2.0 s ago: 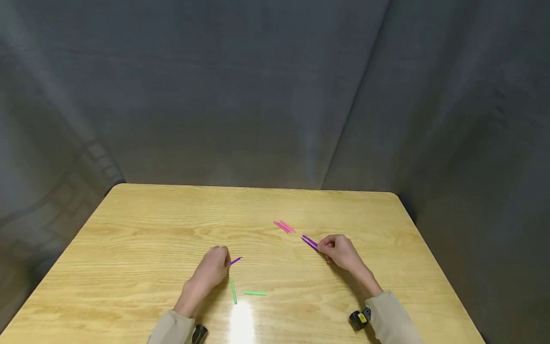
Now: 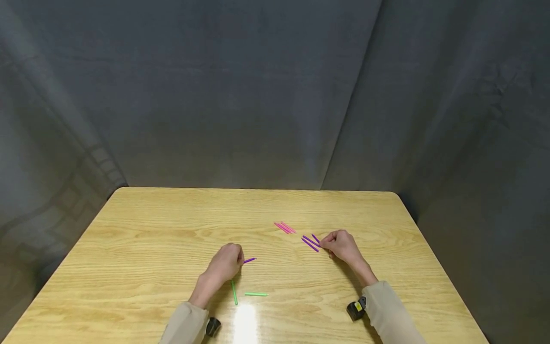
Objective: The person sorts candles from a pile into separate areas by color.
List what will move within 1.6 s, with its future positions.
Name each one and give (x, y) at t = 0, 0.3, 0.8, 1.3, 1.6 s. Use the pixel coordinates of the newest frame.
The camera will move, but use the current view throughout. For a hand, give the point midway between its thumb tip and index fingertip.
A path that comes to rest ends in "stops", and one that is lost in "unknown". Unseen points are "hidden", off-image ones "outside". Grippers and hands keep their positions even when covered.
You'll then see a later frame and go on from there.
left hand: (242, 265) (244, 265) (248, 267) (253, 268) unknown

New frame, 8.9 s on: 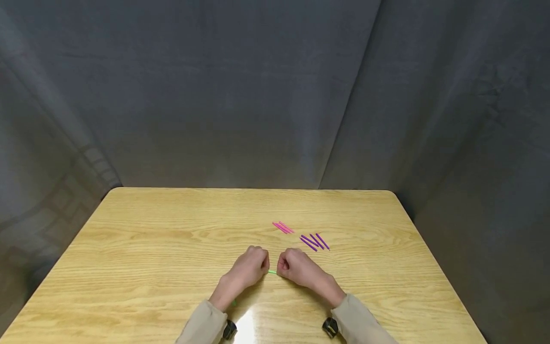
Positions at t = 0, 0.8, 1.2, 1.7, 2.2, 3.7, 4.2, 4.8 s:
green candle: (272, 272) (272, 257) (273, 251) (274, 244) stops
green candle: (235, 303) (235, 303) (235, 303) (232, 295) (233, 299) (235, 301) (244, 299) (250, 290)
left hand: (266, 272) (236, 280) (236, 284) (233, 288) (234, 293) (237, 300) (239, 302) (245, 297)
right hand: (284, 274) (284, 261) (285, 257) (285, 251) (287, 250) (282, 249) stops

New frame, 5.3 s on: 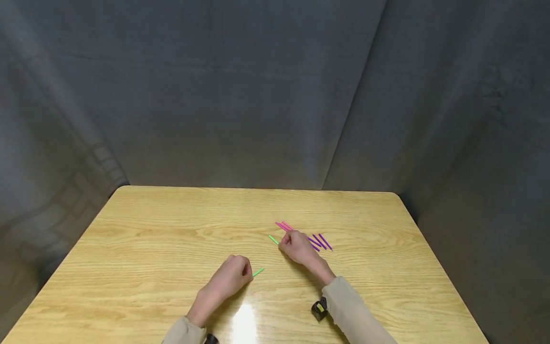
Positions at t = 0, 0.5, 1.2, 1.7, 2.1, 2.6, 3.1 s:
green candle: (258, 273) (258, 268) (261, 262) (264, 254) (267, 250) stops
left hand: (253, 282) (252, 276) (257, 270) (260, 262) (262, 258) stops
right hand: (286, 249) (286, 250) (293, 259) (302, 265) (307, 270) stops

